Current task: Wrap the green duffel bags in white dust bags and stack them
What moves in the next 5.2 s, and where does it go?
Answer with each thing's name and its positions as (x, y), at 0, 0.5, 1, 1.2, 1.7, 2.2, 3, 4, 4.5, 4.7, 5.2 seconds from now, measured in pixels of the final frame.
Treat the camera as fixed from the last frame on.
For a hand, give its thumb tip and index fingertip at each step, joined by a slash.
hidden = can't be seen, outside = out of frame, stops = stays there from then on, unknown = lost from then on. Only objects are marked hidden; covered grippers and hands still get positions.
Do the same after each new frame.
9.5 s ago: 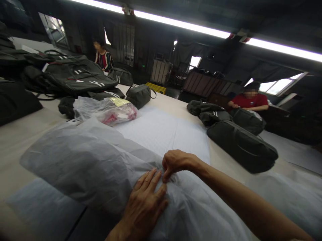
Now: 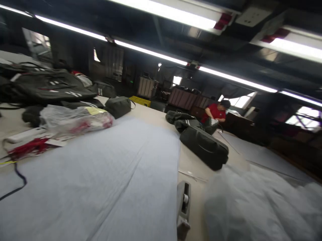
white dust cover sheet: (118, 177) (118, 177) (118, 177) (118, 177) (116, 176) (114, 175) (113, 176) (109, 172) (131, 160) (134, 157) (138, 156)

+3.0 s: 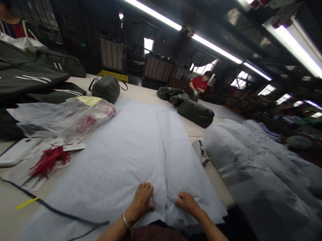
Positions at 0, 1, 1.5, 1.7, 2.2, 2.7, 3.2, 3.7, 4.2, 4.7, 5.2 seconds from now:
white dust cover sheet: (151, 154) (152, 151) (150, 138) (149, 135) (151, 133) (153, 135) (151, 131) stops
right hand: (177, 202)/(180, 204) (168, 215)/(167, 213) (175, 142)/(176, 139) (170, 132)/(172, 129) (158, 126)/(158, 127) (157, 125)/(159, 122) (157, 121)/(159, 120) (159, 117)/(161, 119) (153, 123)/(155, 121) stops

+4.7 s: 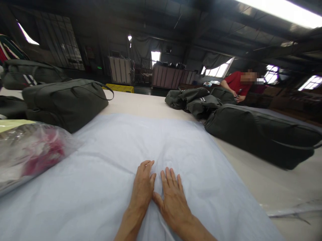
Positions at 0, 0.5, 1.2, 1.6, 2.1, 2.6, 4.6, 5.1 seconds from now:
left hand: (150, 173)/(154, 162) (148, 168)/(152, 159) (154, 172)/(158, 162) (155, 172)/(159, 163) (156, 178)/(162, 167) (158, 180)/(164, 170) unknown
right hand: (153, 191)/(161, 173) (155, 180)/(165, 165) (163, 178)/(163, 166) (156, 181)/(156, 167) (170, 179)/(166, 165) (169, 174)/(167, 166) unknown

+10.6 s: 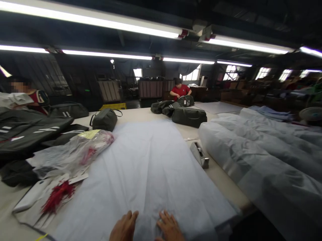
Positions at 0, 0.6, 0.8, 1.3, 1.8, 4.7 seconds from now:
white dust cover sheet: (146, 174) (148, 176) (150, 177) (147, 173) (147, 167) (151, 167)
left hand: (128, 227)/(139, 216) (148, 238)/(153, 229) outside/(153, 229) outside/(156, 228) (153, 214)/(156, 191) (145, 221)/(152, 200)
right hand: outside/(154, 226) (156, 214)/(157, 217) (157, 222)/(158, 221) (161, 210)/(159, 204) (180, 204)/(183, 193) (209, 160)/(209, 163)

